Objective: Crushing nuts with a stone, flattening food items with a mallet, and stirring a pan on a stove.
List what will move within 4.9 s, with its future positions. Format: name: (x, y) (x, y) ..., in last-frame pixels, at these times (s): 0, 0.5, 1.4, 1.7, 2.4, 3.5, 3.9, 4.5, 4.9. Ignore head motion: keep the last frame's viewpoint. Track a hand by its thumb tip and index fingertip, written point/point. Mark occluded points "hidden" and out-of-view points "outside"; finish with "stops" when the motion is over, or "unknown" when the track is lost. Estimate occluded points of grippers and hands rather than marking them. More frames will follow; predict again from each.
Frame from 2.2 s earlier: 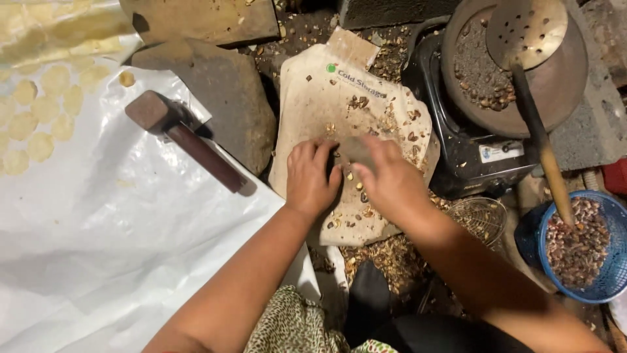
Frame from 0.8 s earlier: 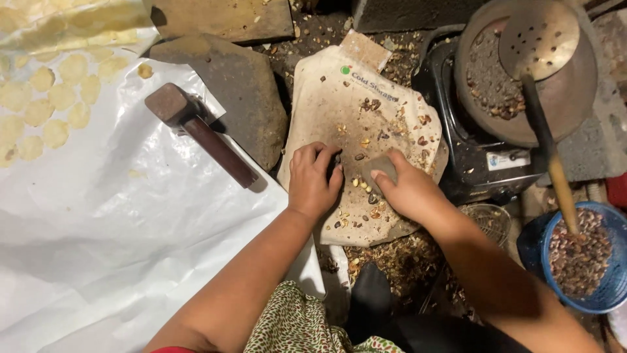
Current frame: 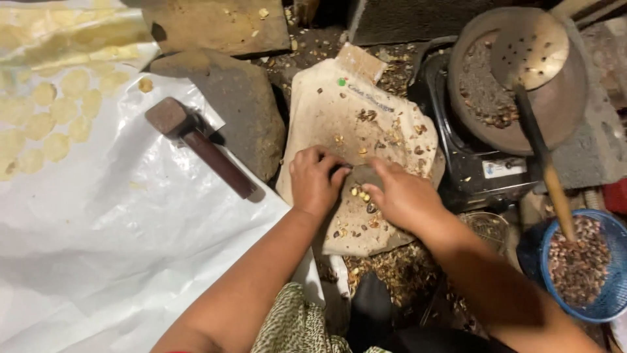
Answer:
round grey stone: (365, 176) (362, 159) (362, 162) (355, 167) (359, 159) (357, 152) (339, 168) (346, 155) (374, 142)
left hand: (348, 171)/(343, 165) (337, 172)/(337, 162) (331, 171)/(333, 158) (337, 167)/(334, 161) (332, 172)/(333, 158) (328, 167)/(325, 162) (323, 161)/(320, 158) (321, 176)/(320, 170) (334, 161)/(335, 145)
right hand: (368, 187)/(368, 162) (362, 164)/(368, 140) (355, 169)/(362, 146) (355, 180)/(362, 156) (354, 165)/(362, 146) (356, 160)/(360, 139) (338, 177)/(343, 152) (344, 169)/(350, 140) (368, 149)/(375, 126)

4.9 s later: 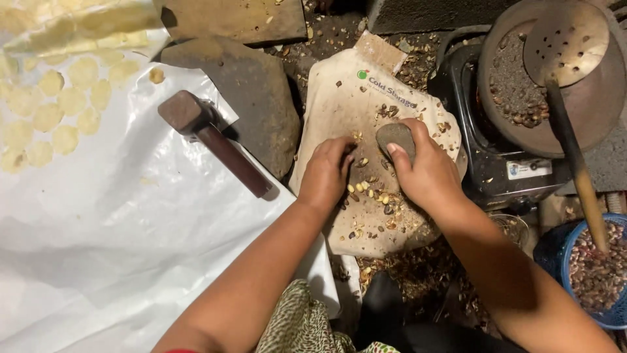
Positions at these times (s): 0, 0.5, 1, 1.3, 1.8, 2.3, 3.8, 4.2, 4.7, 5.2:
round grey stone: (394, 140) (360, 142) (366, 155) (361, 118) stops
handful of pale shelled nuts: (364, 188) (364, 188) (364, 188) (364, 188) (364, 188) (364, 188) (359, 188) (362, 188) (383, 199) (399, 190)
left hand: (351, 160)/(353, 143) (322, 160)/(328, 151) (320, 165)/(330, 155) (321, 172)/(331, 156) (339, 187)/(351, 175) (364, 155)/(372, 146) (388, 290)/(402, 275) (383, 287)/(396, 273) (373, 251)/(393, 251) (358, 234)/(356, 234)
right hand: (390, 149)/(398, 124) (360, 156)/(362, 125) (357, 169)/(362, 142) (370, 145)/(355, 119) (361, 180)/(367, 172) (422, 177)/(415, 171) (368, 194)/(370, 186) (373, 193)/(370, 191) (397, 194)/(393, 193) (402, 199)/(397, 192)

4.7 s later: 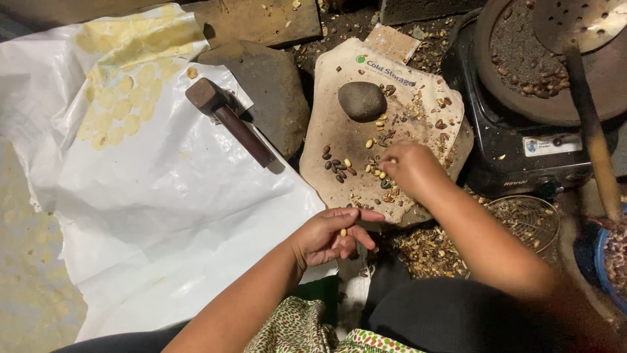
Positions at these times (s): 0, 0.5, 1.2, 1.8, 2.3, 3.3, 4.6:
handful of pale shelled nuts: (377, 171) (393, 161) (401, 157) (369, 174) (341, 186) (362, 183) (313, 185)
left hand: (355, 210)/(377, 214) (352, 202)/(351, 203) (347, 165)/(352, 154) (344, 148)/(371, 159) (343, 166)/(353, 170) (383, 181)/(382, 179) (319, 166)/(332, 141)
right hand: (387, 164)/(385, 164) (391, 167)/(388, 162) (395, 165)/(390, 160) (388, 164)/(373, 157) (391, 174)/(379, 168) (386, 171)/(385, 184) (383, 158)/(378, 161)

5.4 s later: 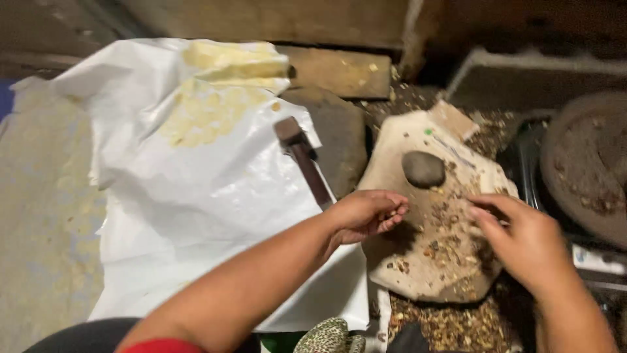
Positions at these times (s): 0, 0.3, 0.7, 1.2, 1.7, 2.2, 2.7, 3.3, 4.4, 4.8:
metal mallet with brown handle: (300, 157) (300, 157) (300, 157) (300, 157) (285, 172) (224, 55) (233, 89) (253, 110) (242, 123) (211, 86)
handful of pale shelled nuts: (392, 212) (275, 163) (218, 170) (230, 153) (240, 138) (249, 126) hidden hidden hidden hidden
left hand: (392, 201)/(403, 201) (274, 140)/(292, 150) (209, 147)/(229, 149) (223, 148)/(234, 145) (229, 137)/(227, 133) (252, 129)/(247, 125) (242, 126)/(241, 124) (218, 143)/(217, 139) (222, 144)/(223, 141) (223, 131)/(222, 117)
right hand: (472, 214)/(473, 200) (382, 186)/(379, 173) (194, 168)/(188, 156) (275, 179)/(305, 164) (272, 181)/(289, 171) (199, 67)/(213, 78) (215, 98)/(230, 99) (240, 113)/(258, 123) (228, 133)/(247, 131) (197, 92)/(208, 102)

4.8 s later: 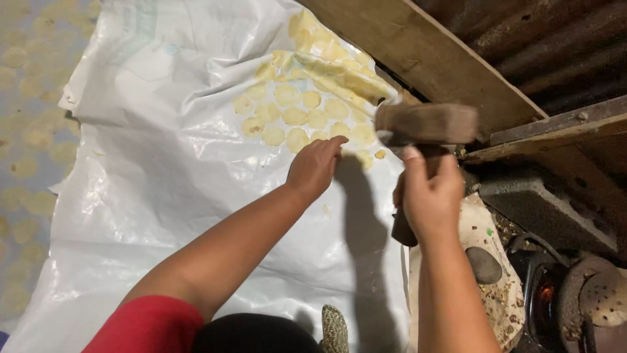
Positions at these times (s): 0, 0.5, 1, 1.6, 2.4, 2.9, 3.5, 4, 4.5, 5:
metal mallet with brown handle: (423, 147) (364, 161) (385, 147) (362, 171) (352, 165) (348, 153) (390, 146) (367, 151) (319, 167) (321, 149)
left hand: (333, 155)/(344, 142) (308, 172)/(309, 169) (316, 166)/(315, 163) (302, 168)/(311, 160) (292, 178)/(290, 172) (282, 172)/(284, 168) (301, 169)/(295, 161) (285, 166)/(295, 154) (267, 162)/(270, 147) (265, 161)/(272, 153)
right hand: (413, 149)/(414, 164) (346, 168)/(362, 175) (373, 152)/(376, 162) (344, 177)/(360, 182) (335, 167)/(352, 176) (332, 156)/(353, 161) (367, 155)/(371, 151) (347, 153)/(355, 174) (306, 174)/(327, 171) (306, 157)/(330, 154)

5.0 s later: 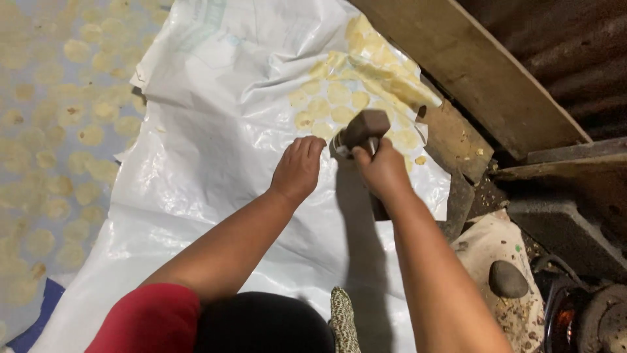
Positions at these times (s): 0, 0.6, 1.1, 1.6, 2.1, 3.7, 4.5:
metal mallet with brown handle: (366, 146) (366, 224) (435, 165) (375, 191) (372, 209) (372, 209) (384, 200)
white plastic sheet: (265, 167) (265, 167) (265, 167) (265, 167) (294, 144) (295, 151) (307, 162)
left hand: (317, 151)/(324, 144) (314, 156)/(323, 147) (314, 156)/(325, 147) (229, 101)/(233, 81) (139, 76)/(131, 92) (181, 9)/outside (348, 124)/(338, 68)
right hand: (355, 152)/(376, 151) (364, 240)/(383, 227) (427, 170)/(442, 175) (370, 205)/(387, 199) (440, 123)/(440, 145) (477, 170)/(495, 171) (381, 209)/(400, 192)

